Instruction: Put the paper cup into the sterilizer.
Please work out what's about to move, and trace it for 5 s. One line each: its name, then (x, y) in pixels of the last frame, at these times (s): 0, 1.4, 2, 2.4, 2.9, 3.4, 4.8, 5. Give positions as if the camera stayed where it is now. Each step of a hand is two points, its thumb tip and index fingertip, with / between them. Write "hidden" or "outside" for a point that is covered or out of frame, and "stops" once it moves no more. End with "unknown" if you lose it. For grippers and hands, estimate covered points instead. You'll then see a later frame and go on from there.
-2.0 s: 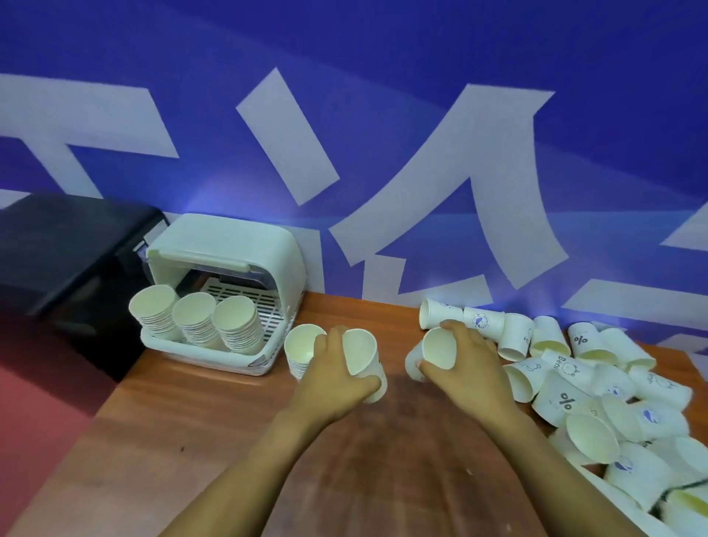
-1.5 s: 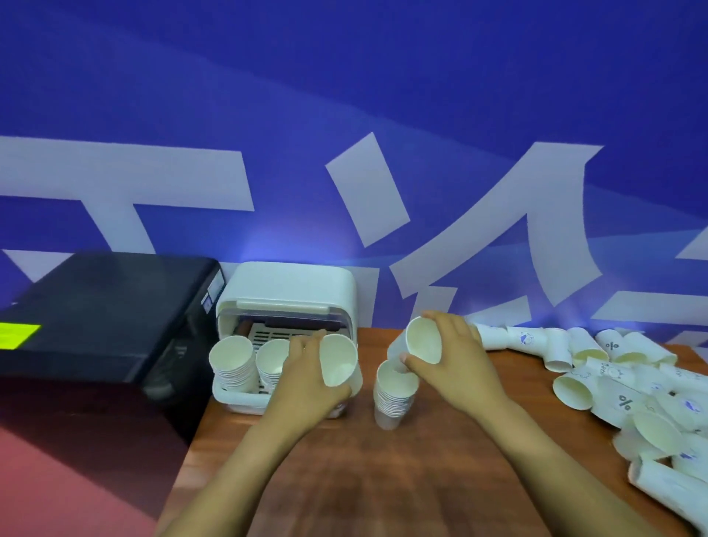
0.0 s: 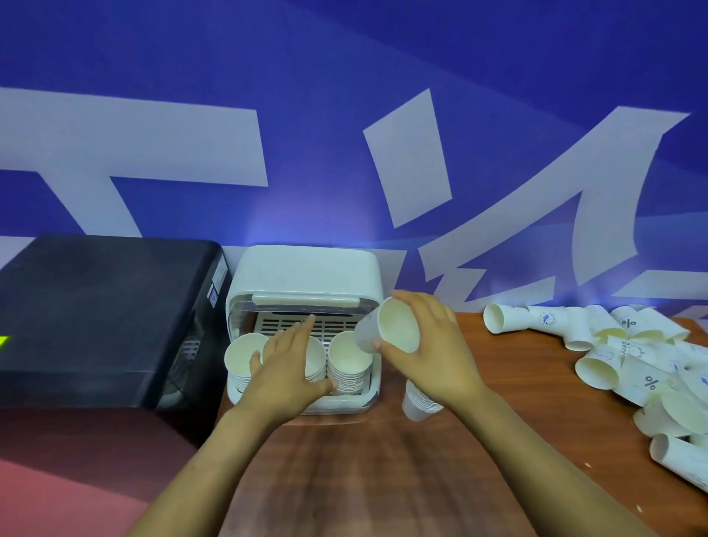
white paper cup: (388, 328) (349, 352) (346, 331) hidden hidden hidden hidden hidden
stack of white paper cups: (311, 364) (308, 365) (312, 333) (295, 321) (301, 324) stops
stack of white paper cups: (350, 362) (350, 362) (345, 341) (352, 317) (347, 324) stops
left hand: (335, 376)/(309, 308) (304, 380)/(302, 325) (316, 335)/(303, 301) (313, 308)/(298, 290) (325, 361)/(315, 319) (412, 433)/(406, 396) (628, 383)/(587, 344) (622, 376)/(579, 352)
right hand: (375, 340)/(391, 289) (355, 381)/(375, 335) (331, 350)/(362, 327) (334, 321)/(360, 303) (342, 363)/(353, 344) (442, 415)/(437, 394) (668, 413)/(670, 379) (664, 420)/(662, 381)

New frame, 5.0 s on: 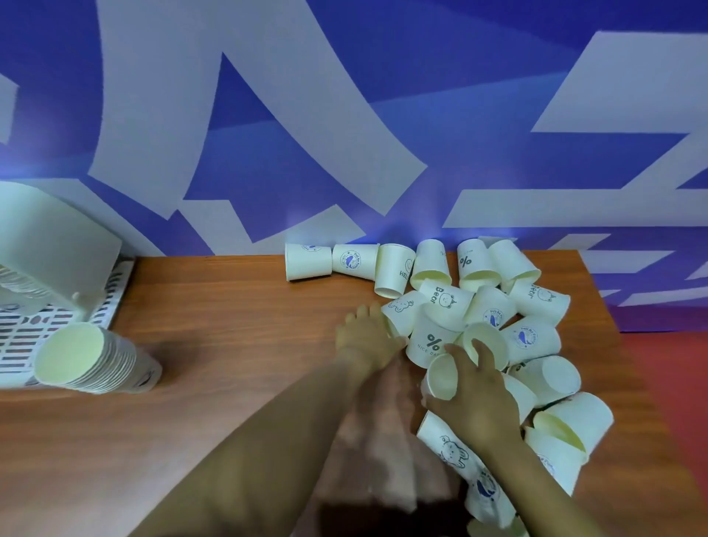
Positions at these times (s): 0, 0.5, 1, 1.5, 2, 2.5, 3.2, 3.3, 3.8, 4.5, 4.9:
white paper cup with small print: (403, 313) (333, 337) (181, 438) outside outside outside outside outside outside stops
white paper cup: (440, 379) (394, 395) (232, 444) outside outside outside (12, 345) (0, 347) (19, 345) stops
white paper cup with percent sign: (431, 340) (431, 340) (431, 340) (431, 340) (431, 340) (431, 340) (431, 340) (431, 340) (431, 340) outside (324, 531)
left hand: (407, 334)/(375, 303) (336, 362)/(313, 307) (169, 480)/(164, 391) outside outside outside outside outside outside outside outside
right hand: (421, 393)/(446, 341) (382, 405)/(407, 343) (231, 446)/(262, 364) outside outside outside outside outside outside outside outside

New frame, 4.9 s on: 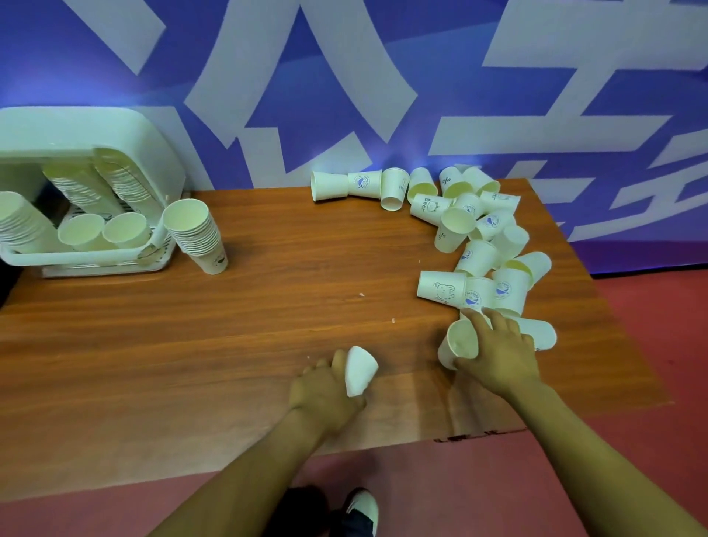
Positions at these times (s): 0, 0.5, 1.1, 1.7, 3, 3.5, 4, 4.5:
white paper cup with percent sign: (358, 371) (358, 364) (313, 316) (190, 279) (89, 213) (107, 227) (89, 231) (89, 231)
white paper cup: (458, 343) (454, 341) (375, 307) (220, 261) (80, 195) (113, 216) (125, 228) (125, 228)
left hand: (367, 394)/(344, 351) (368, 385)/(348, 335) (309, 333)/(285, 302) (143, 276)/(123, 246) (48, 197)/(34, 163) (79, 216)/(74, 183) (53, 202)/(52, 175) (51, 225)/(63, 211)
right hand: (452, 356)/(466, 305) (447, 350)/(458, 302) (371, 316)/(378, 265) (222, 273)/(230, 221) (59, 201)/(82, 157) (80, 216)/(106, 181) (74, 212)/(89, 179) (99, 224)/(110, 214)

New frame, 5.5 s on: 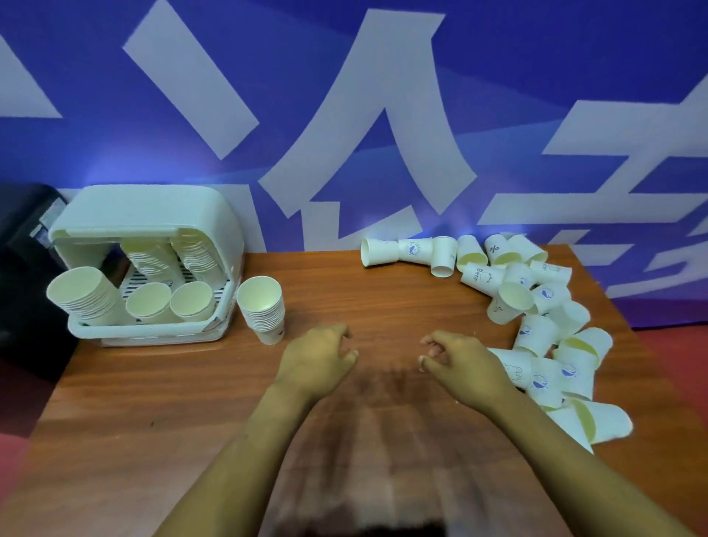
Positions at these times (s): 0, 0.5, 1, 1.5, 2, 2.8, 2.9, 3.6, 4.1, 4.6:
white paper cup with animal drawing: (510, 367) (510, 367) (511, 371) (509, 372) (452, 329) (328, 335) (304, 343) (225, 342) (135, 326) (135, 283)
white paper cup with black print: (510, 302) (510, 302) (508, 300) (499, 302) (510, 297) (404, 316) (378, 329) (320, 337) (209, 328) (177, 282)
left hand: (356, 347)/(351, 330) (442, 338)/(432, 310) (514, 370)/(510, 331) (523, 374)/(512, 342) (482, 345)/(454, 308) (348, 352)/(317, 306) (322, 359)/(295, 319) (238, 355)/(217, 310) (126, 341)/(120, 288) (127, 290)/(120, 243)
right hand: (418, 355)/(418, 343) (487, 328)/(485, 312) (518, 303)/(517, 274) (505, 300)/(509, 274) (520, 299)/(516, 266) (400, 324)/(409, 268) (371, 333)/(380, 278) (307, 339)/(315, 298) (176, 321)/(199, 287) (142, 284)/(165, 250)

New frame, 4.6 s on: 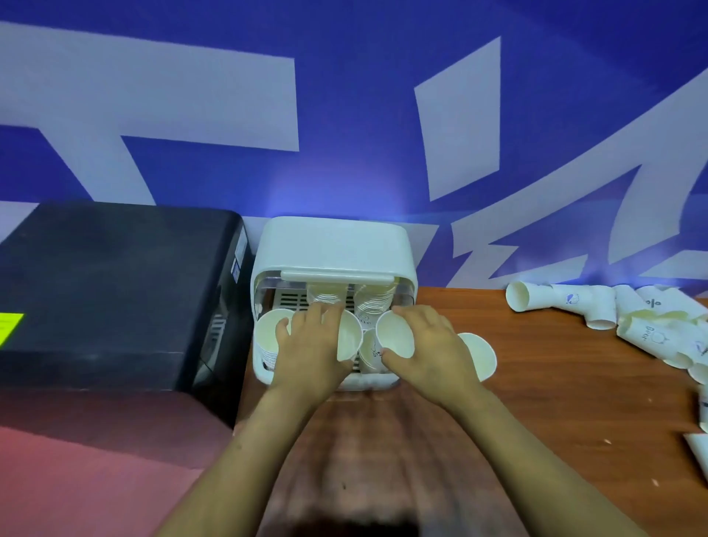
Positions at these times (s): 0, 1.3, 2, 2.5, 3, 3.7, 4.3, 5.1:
white paper cup with animal drawing: (347, 335) (336, 348) stops
white paper cup with black print: (391, 338) (376, 349) stops
white paper cup with blue logo: outside outside outside outside outside outside (707, 445) (582, 409)
white paper cup with blue logo: outside outside outside outside outside outside outside (652, 410)
left hand: (354, 349)/(342, 294) (361, 373)/(355, 340) (608, 475)/(586, 436) (689, 443)/(661, 409) outside outside outside/(704, 418) (626, 435)/(582, 377)
right hand: (382, 348)/(392, 305) (418, 381)/(409, 365) (655, 457)/(634, 435) outside outside outside outside (675, 428)/(663, 362)

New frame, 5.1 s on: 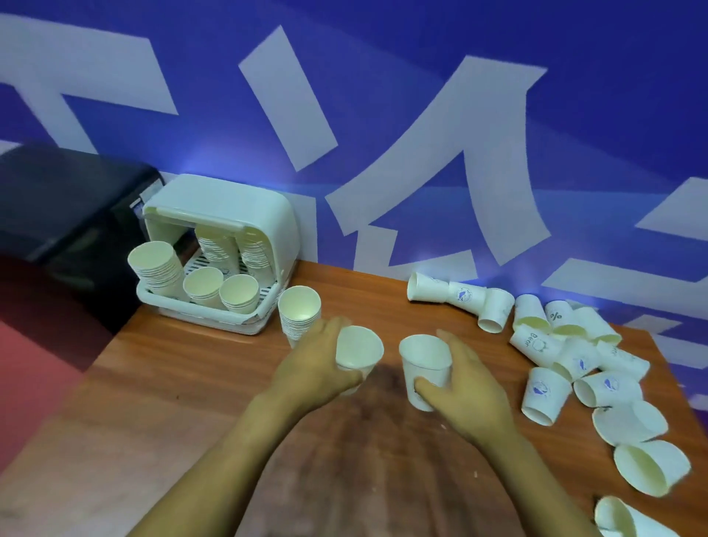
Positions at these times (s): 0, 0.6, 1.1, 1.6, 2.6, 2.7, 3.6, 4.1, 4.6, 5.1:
white paper cup with blue logo: (357, 354) (227, 301) (174, 255) (207, 274) (206, 282) stops
white paper cup with blue logo: (426, 370) (316, 304) (223, 268) (233, 276) (241, 291) stops
left hand: (365, 371)/(353, 320) (228, 309)/(221, 263) (172, 257)/(168, 220) (204, 276)/(203, 241) (157, 274)/(172, 255) (160, 279)/(176, 260) (394, 418)/(394, 387) (504, 481)/(494, 459) outside/(583, 511) outside/(578, 498)
right hand: (418, 378)/(439, 325) (302, 300)/(334, 268) (207, 278)/(236, 244) (215, 285)/(243, 255) (205, 308)/(223, 295) (211, 318)/(228, 307) (464, 445)/(469, 426) (601, 505)/(594, 472) outside/(630, 484) outside/(633, 483)

